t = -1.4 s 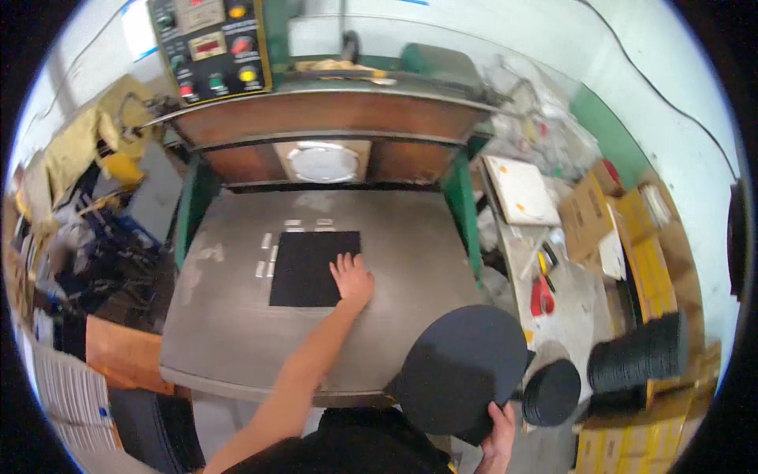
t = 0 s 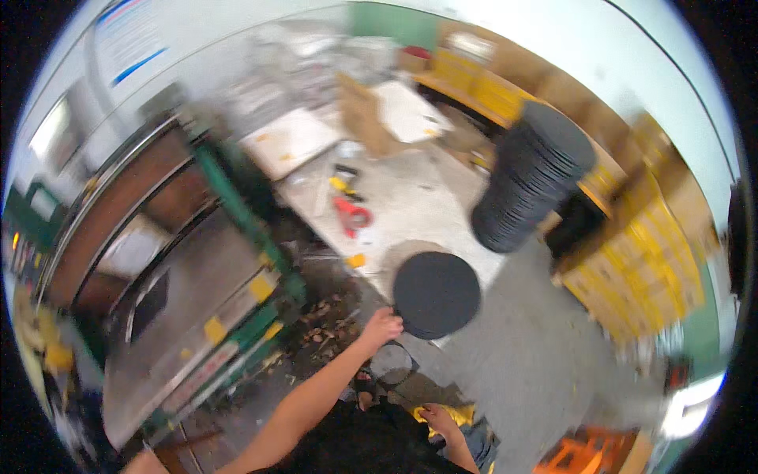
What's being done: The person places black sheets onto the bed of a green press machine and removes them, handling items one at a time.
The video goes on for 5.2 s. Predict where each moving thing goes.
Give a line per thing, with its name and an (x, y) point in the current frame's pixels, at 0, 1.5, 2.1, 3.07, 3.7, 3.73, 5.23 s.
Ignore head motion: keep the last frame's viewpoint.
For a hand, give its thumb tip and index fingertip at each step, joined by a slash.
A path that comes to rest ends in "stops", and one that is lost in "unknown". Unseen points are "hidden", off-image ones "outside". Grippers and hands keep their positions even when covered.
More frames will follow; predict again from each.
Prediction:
black round disc: (436, 293) (458, 302) (458, 302) (458, 302) (458, 302) (458, 302) hidden
black sheet: (148, 307) hidden hidden (167, 276) (267, 325) (263, 325) (464, 304)
black sheet: hidden outside (149, 442) (179, 347) (170, 325) (170, 325) (178, 318)
left hand: (395, 321)/(392, 309) outside outside (199, 370)/(205, 368) (204, 308)/(190, 300) (204, 306)/(190, 298) (423, 305)/(424, 299)
right hand: (426, 415)/(425, 409) (377, 401)/(377, 396) (167, 322)/(171, 311) (209, 268)/(208, 264) (329, 337)/(329, 325) (328, 340)/(328, 327) (452, 465)/(461, 466)

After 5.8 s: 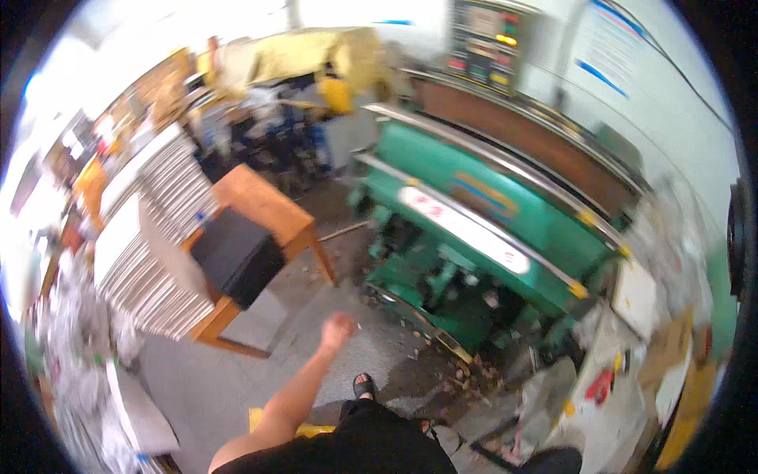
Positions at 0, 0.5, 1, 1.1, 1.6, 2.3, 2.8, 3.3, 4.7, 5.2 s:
black sheet: hidden hidden hidden hidden hidden (463, 241) (549, 263) (524, 368) outside (554, 473)
black sheet: (230, 248) (231, 247) (217, 285) (233, 246) (341, 223) (407, 302) (468, 244) (470, 240) (503, 256) hidden
left hand: (367, 323)/(368, 323) (220, 294)/(223, 298) (208, 309)/(208, 302) (212, 281)/(213, 274) (296, 245)/(299, 231) (357, 322)/(361, 316) (451, 269)/(451, 269) (432, 242)/(423, 243) (544, 465)/(544, 460) (494, 398)/(492, 400)
right hand: (459, 466)/(457, 466) (449, 389)/(449, 391) (445, 423)/(446, 424) (444, 422)/(444, 426) (437, 369)/(440, 365) (492, 252)/(491, 254) (570, 295)/(568, 291) (524, 409)/(529, 407) outside outside

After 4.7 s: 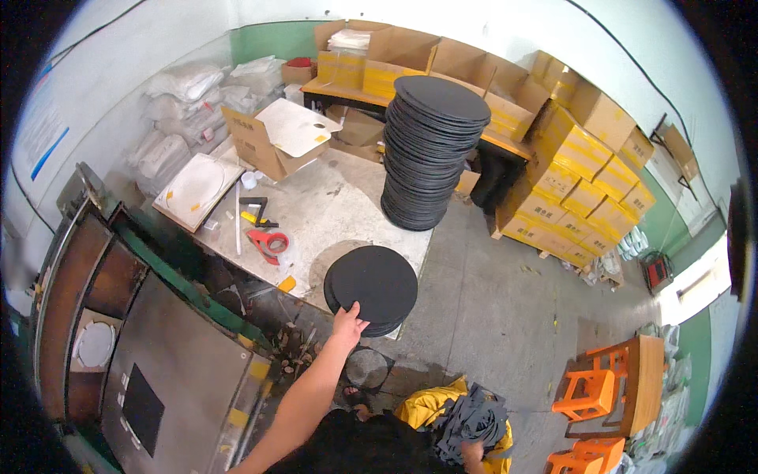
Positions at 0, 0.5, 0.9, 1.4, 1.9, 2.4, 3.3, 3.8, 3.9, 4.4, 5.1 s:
black sheet: (142, 409) hidden hidden hidden hidden hidden (129, 400) (192, 348) (204, 358) (211, 386) (326, 294)
black sheet: hidden hidden hidden hidden hidden hidden (173, 464) (143, 411) (142, 405) stops
black offcut frame: hidden hidden hidden hidden hidden hidden hidden hidden hidden (254, 348) (525, 380)
left hand: (356, 301)/(353, 298) (281, 386)/(286, 382) outside outside outside unknown
right hand: (469, 440)/(474, 438) (403, 378)/(403, 379) (335, 379)/(337, 379) (298, 407)/(302, 405) (308, 399)/(314, 395) (233, 461)/(234, 456) (145, 371)/(145, 369) (224, 330)/(223, 318) (237, 342)/(235, 329) (257, 390)/(255, 375) (506, 405)/(510, 400)

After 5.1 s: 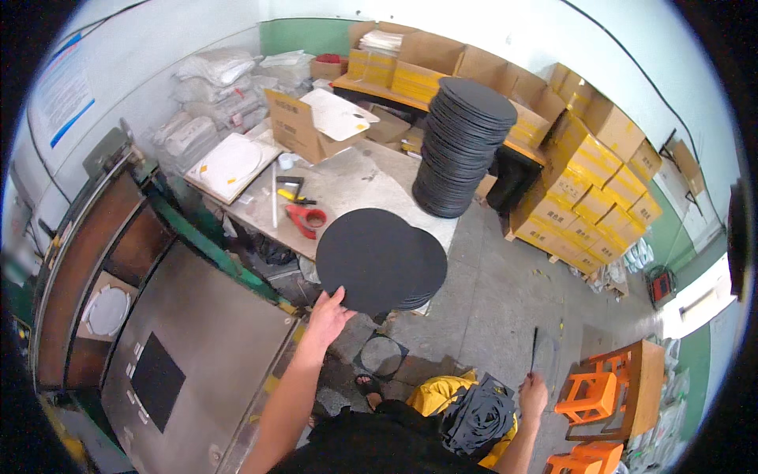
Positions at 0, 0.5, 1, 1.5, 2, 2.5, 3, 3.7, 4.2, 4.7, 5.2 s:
black sheet: (368, 261) (401, 262) (408, 265) stops
black sheet: (158, 380) (158, 380) (158, 380) (158, 380) (158, 380) (158, 380) (158, 380) (141, 337) (246, 325) (274, 364) (331, 349)
black sheet: hidden hidden hidden outside outside hidden outside (180, 396) (159, 375) stops
left hand: (340, 288)/(343, 281) (382, 279)/(379, 277) (286, 406)/(287, 402) outside outside unknown
right hand: (526, 382)/(528, 378) (455, 438)/(456, 440) (434, 349)/(434, 352) (357, 374)/(362, 375) (338, 379)/(343, 380) (286, 422)/(283, 414) (173, 338)/(180, 336) (175, 318)/(174, 316) (301, 309)/(295, 295) (335, 361)/(331, 348) (420, 359)/(414, 358)

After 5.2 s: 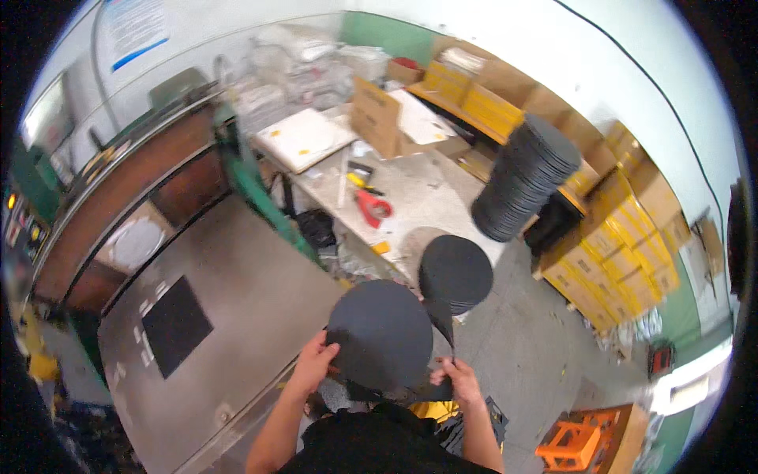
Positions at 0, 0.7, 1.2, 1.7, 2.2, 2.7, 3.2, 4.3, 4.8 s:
black sheet: (379, 334) (461, 273) stops
black sheet: (176, 326) (176, 326) (176, 326) (176, 326) (176, 326) (176, 326) (176, 326) (292, 275) (333, 308)
black sheet: hidden hidden hidden outside outside outside (226, 433) (184, 323) (176, 324)
black offcut frame: (436, 350) (502, 429) hidden hidden hidden hidden hidden hidden hidden
left hand: (338, 344)/(341, 332) (439, 285)/(432, 284) (299, 403)/(296, 400) outside outside unknown
right hand: (448, 363)/(441, 362) (484, 425)/(496, 428) (442, 382)/(438, 375) (364, 356)/(367, 355) (372, 374)/(374, 372) (319, 398)/(319, 390) (217, 298)/(222, 294) (345, 267)/(339, 259) (383, 329)/(379, 313)

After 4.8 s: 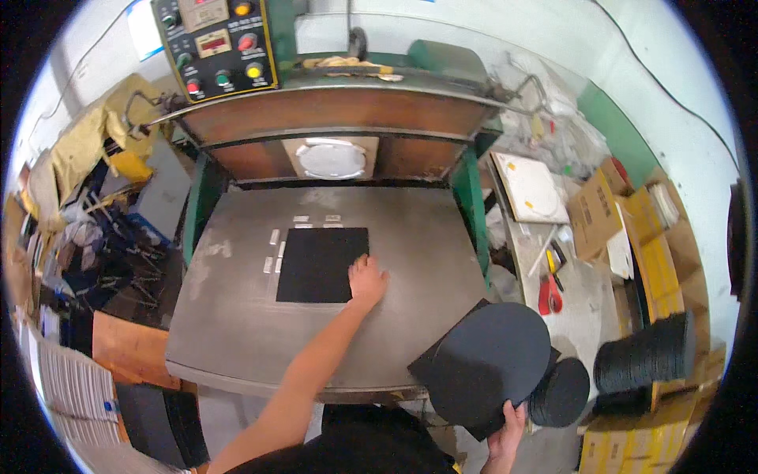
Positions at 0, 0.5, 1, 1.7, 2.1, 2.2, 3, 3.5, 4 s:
black sheet: (489, 363) (506, 391) (574, 391) (562, 392) stops
black sheet: hidden hidden hidden hidden (152, 420) (152, 420) (182, 451) (178, 374) (320, 395)
black offcut frame: hidden (516, 449) outside hidden hidden hidden hidden hidden hidden
left hand: (388, 276)/(378, 261) (466, 375)/(474, 369) (547, 385)/(548, 383) (438, 394)/(436, 389) (192, 464)/(189, 470) (188, 460)/(183, 466) outside/(197, 472) (187, 426)/(186, 418) (296, 433)/(295, 422)
right hand: (507, 403)/(511, 387) (521, 462)/(519, 453) outside (472, 453)/(467, 455) (453, 405)/(455, 409) (440, 396)/(441, 400) (427, 405)/(428, 408) (390, 373)/(379, 364) (375, 248)/(374, 255)

